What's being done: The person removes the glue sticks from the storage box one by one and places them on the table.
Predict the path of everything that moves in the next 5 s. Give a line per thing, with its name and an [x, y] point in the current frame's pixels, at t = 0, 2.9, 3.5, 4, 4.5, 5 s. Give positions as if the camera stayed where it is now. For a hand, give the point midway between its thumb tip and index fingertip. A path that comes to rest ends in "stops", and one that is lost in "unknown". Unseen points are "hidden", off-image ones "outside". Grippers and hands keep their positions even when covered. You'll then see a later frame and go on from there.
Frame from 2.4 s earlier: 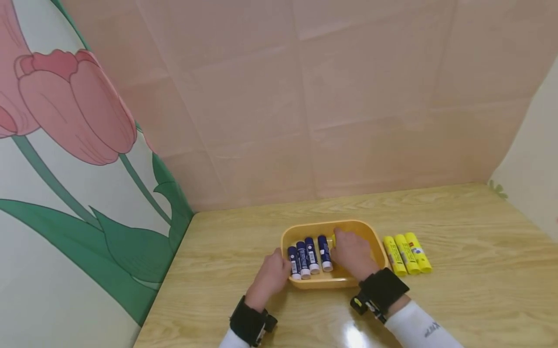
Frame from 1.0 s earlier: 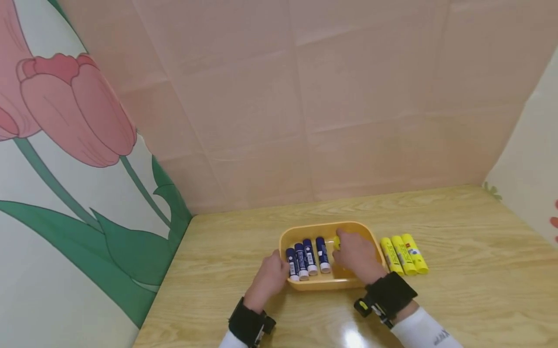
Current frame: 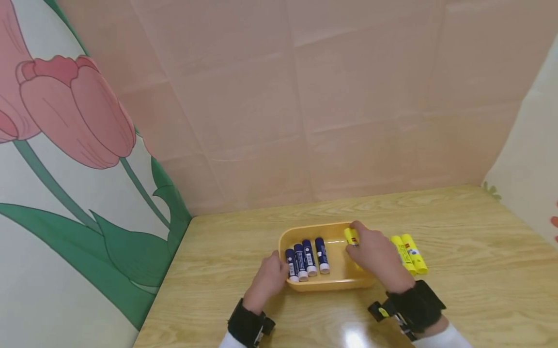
yellow glue stick: [354, 245] hidden [426, 251] stops

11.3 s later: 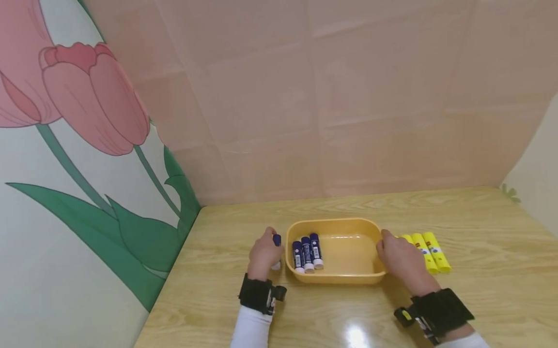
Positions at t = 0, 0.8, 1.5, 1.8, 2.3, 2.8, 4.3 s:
left hand: [293, 240] [293, 244] [293, 243] [293, 242] [293, 242] [289, 239] [333, 254]

